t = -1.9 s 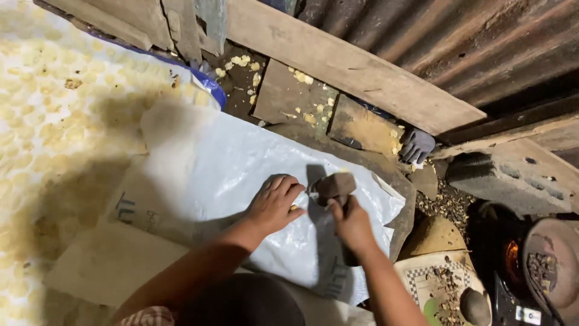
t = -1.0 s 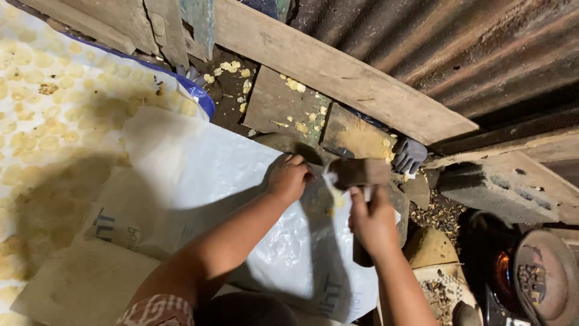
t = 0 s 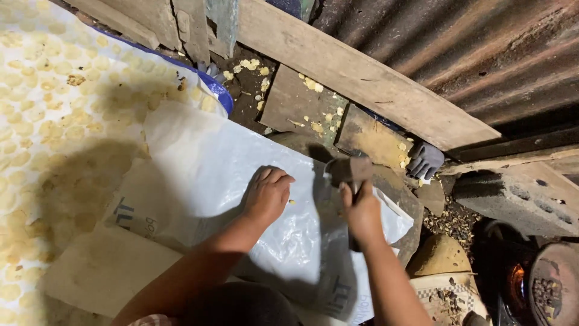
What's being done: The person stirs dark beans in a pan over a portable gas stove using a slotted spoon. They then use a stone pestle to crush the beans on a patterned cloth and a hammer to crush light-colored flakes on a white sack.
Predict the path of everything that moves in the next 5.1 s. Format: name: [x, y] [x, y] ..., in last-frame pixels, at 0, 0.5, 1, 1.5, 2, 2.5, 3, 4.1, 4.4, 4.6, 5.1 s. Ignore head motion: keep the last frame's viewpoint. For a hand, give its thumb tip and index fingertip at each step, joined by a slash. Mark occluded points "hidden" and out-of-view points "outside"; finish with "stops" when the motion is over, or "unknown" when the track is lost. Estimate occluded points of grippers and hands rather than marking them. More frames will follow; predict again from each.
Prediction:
short-handled metal hammer: [353, 183] [354, 195] [334, 204] [331, 191] [371, 172] [350, 169] [330, 184] [322, 173] [324, 177] [353, 158] [330, 161]
left hand: [287, 188]/[291, 181] [300, 190]/[305, 182] [296, 199]/[293, 194] [283, 204]/[283, 200] [313, 176]/[311, 172] [294, 190]/[293, 177] [291, 186]/[288, 183] [268, 189]/[275, 182] [283, 174]/[290, 163] [299, 169]/[297, 149] [274, 180]/[278, 165]
right hand: [340, 190]/[351, 186] [347, 202]/[347, 201] [333, 204]/[346, 202] [324, 195]/[338, 196] [352, 177]/[361, 180] [339, 172]/[352, 176] [323, 190]/[337, 184] [311, 178]/[323, 183] [315, 181]/[327, 187] [335, 164]/[344, 170] [319, 161]/[332, 162]

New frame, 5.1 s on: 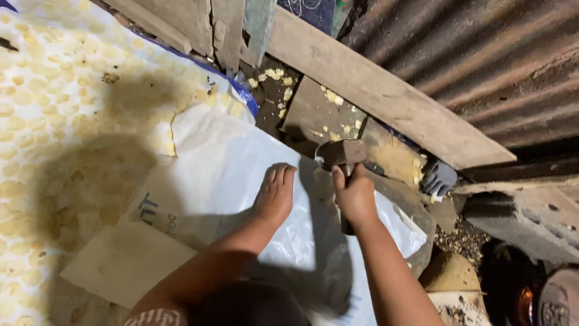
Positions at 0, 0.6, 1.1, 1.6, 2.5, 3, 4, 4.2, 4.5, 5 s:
short-handled metal hammer: [344, 167] [324, 197] [351, 261] [367, 288] stops
checker-bordered apple-print cloth bag: [459, 310] [459, 310] [459, 310] [459, 310] outside outside outside outside stops
slotted spoon with wooden handle: [559, 320] [559, 320] [559, 320] [559, 320] [559, 320] [559, 320] [559, 320] outside outside outside
left hand: [289, 182]/[294, 168] [287, 185]/[293, 173] [324, 218]/[325, 210] [259, 161]/[260, 155] [429, 323]/[427, 301] [428, 324]/[424, 300] [450, 325]/[465, 304] outside outside outside
right hand: [333, 166]/[345, 168] [320, 202]/[333, 197] [341, 266]/[356, 268] outside outside outside outside outside outside outside

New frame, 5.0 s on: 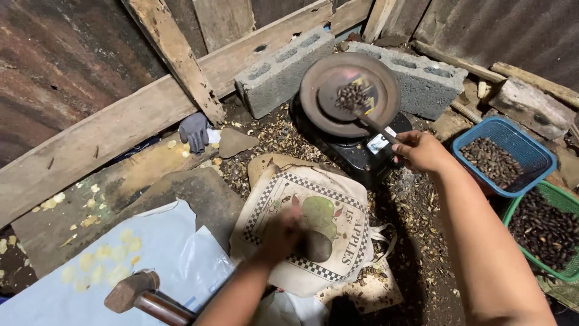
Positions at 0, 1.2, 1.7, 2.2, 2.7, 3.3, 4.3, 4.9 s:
slotted spoon with wooden handle: [360, 111] [351, 108] [343, 171] [330, 186] outside [529, 231] [540, 244] [461, 147]
scoopful of roasted dark beans: [351, 96] [337, 95] [325, 163] [295, 210] stops
scoopful of dark beans: hidden hidden hidden hidden hidden hidden [537, 220] [441, 125]
left hand: [298, 229]/[297, 214] [290, 234]/[284, 210] [300, 230]/[277, 201] [296, 230]/[285, 201] [290, 238]/[280, 208] [284, 264]/[263, 227] [277, 264]/[261, 227] outside/[386, 307]
right hand: [394, 145]/[394, 141] [394, 151]/[399, 146] [404, 219]/[406, 214] [396, 238]/[402, 226] [531, 299]/[551, 293] [513, 272]/[514, 282] [527, 295]/[526, 291] [491, 211]/[489, 200]

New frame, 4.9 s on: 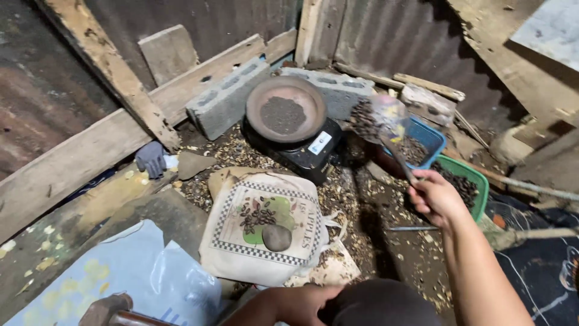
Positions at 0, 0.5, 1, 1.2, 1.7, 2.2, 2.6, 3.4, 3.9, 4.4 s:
round stone pestle: [277, 237] [277, 237] [277, 237] [277, 237] [277, 237] [287, 224] [298, 211] [274, 215] [275, 205] [275, 205]
slotted spoon with wooden handle: [385, 136] [319, 98] [300, 94] [292, 97] [310, 103] [298, 111] stops
scoopful of dark beans: [365, 120] [280, 114] [282, 107] [279, 114] stops
right hand: [416, 181]/[414, 174] [342, 140]/[345, 128] [330, 142]/[331, 132] [329, 147]/[328, 134] [324, 146]/[328, 137] [288, 234]/[285, 220] [297, 219]/[302, 202] [276, 224]/[266, 211] [278, 216]/[274, 200] [274, 211]/[271, 196]

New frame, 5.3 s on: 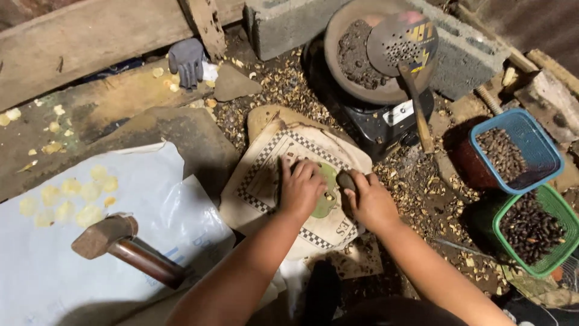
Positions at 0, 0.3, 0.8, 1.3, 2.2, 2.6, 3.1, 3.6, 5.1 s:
round stone pestle: [346, 181] [344, 176] [331, 170] [323, 173] [328, 171] [322, 164] [325, 182] [322, 165] [358, 151]
left hand: [325, 189]/[321, 184] [314, 175]/[315, 161] [311, 172]/[312, 166] [305, 170]/[311, 159] [312, 175]/[312, 170] [301, 175]/[302, 161] [312, 174]/[309, 168] [298, 175]/[300, 159] [308, 207]/[292, 171]
right hand: [347, 193]/[350, 171] [345, 189]/[350, 168] [332, 182]/[329, 163] [323, 184]/[320, 164] [327, 181]/[333, 160] [321, 176]/[325, 154] [326, 188]/[324, 166] [322, 175]/[326, 154] [351, 158]/[363, 141]

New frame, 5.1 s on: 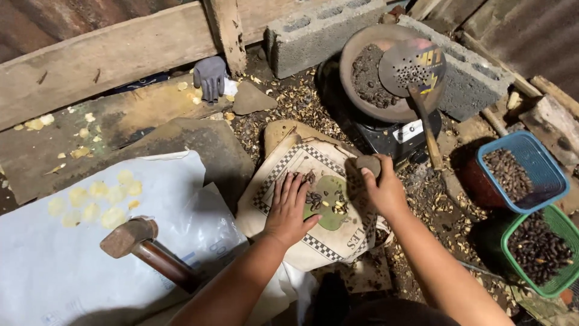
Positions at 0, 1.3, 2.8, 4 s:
round stone pestle: [367, 166] [354, 178] [356, 187] [356, 187]
left hand: [319, 218]/[304, 183] [330, 192]/[330, 189] [298, 241]/[291, 211] [300, 235]/[301, 217]
right hand: [362, 172]/[373, 156] [351, 185]/[360, 168] [379, 233]/[380, 230] [325, 211]/[325, 204]

